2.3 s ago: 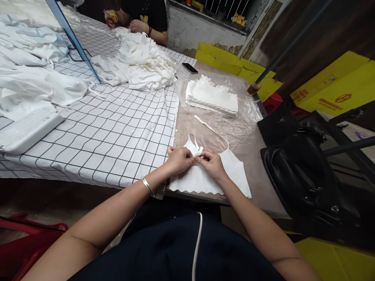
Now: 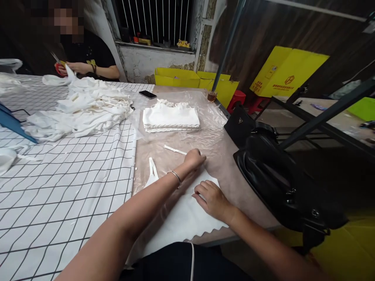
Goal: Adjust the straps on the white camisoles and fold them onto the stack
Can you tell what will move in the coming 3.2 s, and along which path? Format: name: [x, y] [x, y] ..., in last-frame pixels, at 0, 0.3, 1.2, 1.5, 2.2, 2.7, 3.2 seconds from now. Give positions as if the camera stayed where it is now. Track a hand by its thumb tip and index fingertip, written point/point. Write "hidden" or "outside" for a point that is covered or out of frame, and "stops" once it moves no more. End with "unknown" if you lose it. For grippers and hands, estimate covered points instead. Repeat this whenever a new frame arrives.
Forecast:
white camisole: [182, 209] [178, 208] [186, 216] [184, 210] stops
left hand: [204, 156]/[204, 158] [193, 126]/[198, 125] [198, 168]/[199, 165] [194, 199]/[189, 193] [197, 193]/[194, 197] [197, 193]/[193, 198] [144, 212]/[137, 209]
right hand: [193, 194]/[196, 197] [194, 194]/[196, 196] [213, 180]/[211, 180] [204, 180]/[206, 179] [201, 188]/[203, 192] [194, 190]/[197, 191] [216, 185]/[226, 187]

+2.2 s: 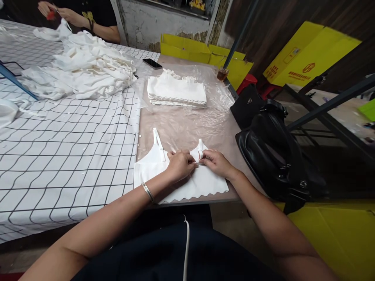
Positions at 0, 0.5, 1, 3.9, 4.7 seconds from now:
white camisole: [182, 178] [182, 178] [181, 176] [178, 87] [178, 87]
white camisole: hidden hidden hidden [73, 80] [173, 160]
left hand: [197, 164]/[193, 167] [197, 164]/[192, 168] [148, 173]/[140, 170] outside [160, 163]/[162, 145]
right hand: [201, 160]/[202, 163] [195, 160]/[197, 161] [215, 159]/[225, 162] [204, 145]/[209, 142] [178, 154]/[181, 157]

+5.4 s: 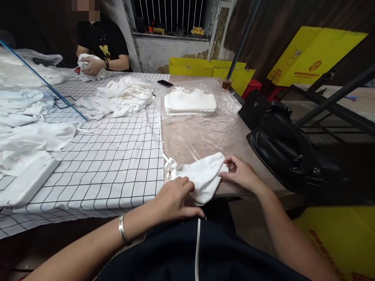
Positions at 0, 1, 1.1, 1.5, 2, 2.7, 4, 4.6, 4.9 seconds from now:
white camisole: [200, 176] [199, 107] [205, 89] [200, 155] [204, 150] [210, 116] [199, 169] [194, 167] [199, 168]
left hand: [197, 199]/[190, 191] [160, 80]/[164, 81] [157, 47]/[163, 57] [169, 165]/[169, 169] [165, 151]/[166, 155] [167, 135]/[164, 134] [186, 186]/[184, 167] [197, 187]/[199, 168] [198, 187]/[200, 168]
right hand: [218, 171]/[223, 164] [242, 100]/[247, 97] [244, 91]/[249, 90] [242, 157]/[239, 157] [242, 161]/[244, 159] [256, 121]/[259, 114] [218, 181]/[213, 169] [172, 131]/[174, 132] [178, 109]/[179, 109]

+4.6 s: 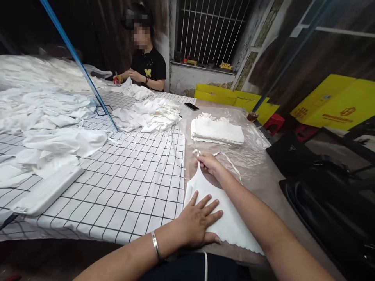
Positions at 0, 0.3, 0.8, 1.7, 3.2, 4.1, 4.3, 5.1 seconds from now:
white camisole: [218, 211] [225, 214] [227, 228] [231, 225] [227, 212] [222, 214] stops
left hand: [224, 244]/[224, 213] [225, 245]/[224, 213] [206, 179]/[226, 192] [205, 184]/[206, 185] [192, 219]/[192, 221] [210, 199]/[207, 200] stops
right hand: [196, 158]/[198, 160] [206, 137]/[208, 138] [222, 195]/[217, 192] [222, 217]/[224, 206] [228, 172]/[228, 172] [214, 187]/[216, 189] [212, 192]/[215, 194] [210, 194]/[214, 197]

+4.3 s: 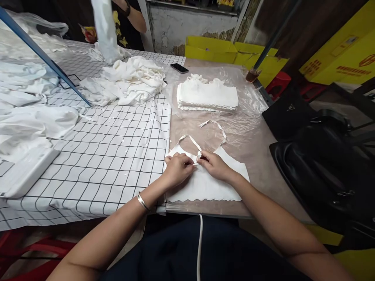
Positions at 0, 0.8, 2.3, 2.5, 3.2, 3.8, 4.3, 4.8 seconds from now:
white camisole: [206, 180] [206, 180] [205, 177] [203, 175] [200, 175] [202, 178] [200, 180] [203, 181]
left hand: [194, 166]/[193, 169] [193, 166]/[191, 169] [191, 210]/[201, 189] [201, 209]/[205, 184] [247, 200]/[247, 190] [232, 151]/[238, 155] [230, 149]/[235, 154] [222, 146]/[228, 155]
right hand: [198, 160]/[201, 163] [196, 162]/[199, 165] [174, 124]/[180, 128] [212, 112]/[220, 118] [224, 141]/[225, 138] [247, 161]/[243, 165] [244, 177]/[235, 182] [270, 187]/[256, 196]

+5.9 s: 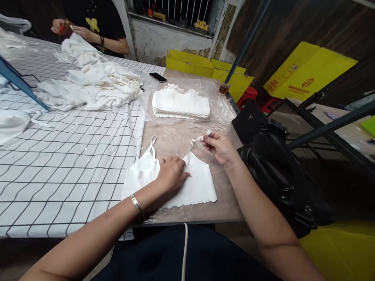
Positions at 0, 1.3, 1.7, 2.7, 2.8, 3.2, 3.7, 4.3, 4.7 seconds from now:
white camisole: [170, 183] [170, 183] [170, 183] [177, 184] [179, 187] [181, 121] [183, 94] [182, 100] [182, 98]
left hand: [187, 172]/[183, 169] [190, 173]/[187, 175] [190, 173]/[186, 176] [139, 187]/[128, 196] [140, 183]/[125, 191] [139, 100]/[134, 91] [163, 94]/[160, 90] [168, 101]/[166, 97] [112, 92]/[107, 93]
right hand: [202, 133]/[204, 134] [196, 168]/[198, 171] [192, 169]/[195, 172] [209, 183]/[217, 189] [217, 177]/[224, 180] [226, 102]/[233, 103] [204, 99]/[212, 98] [191, 114]/[193, 108] [202, 144]/[203, 131]

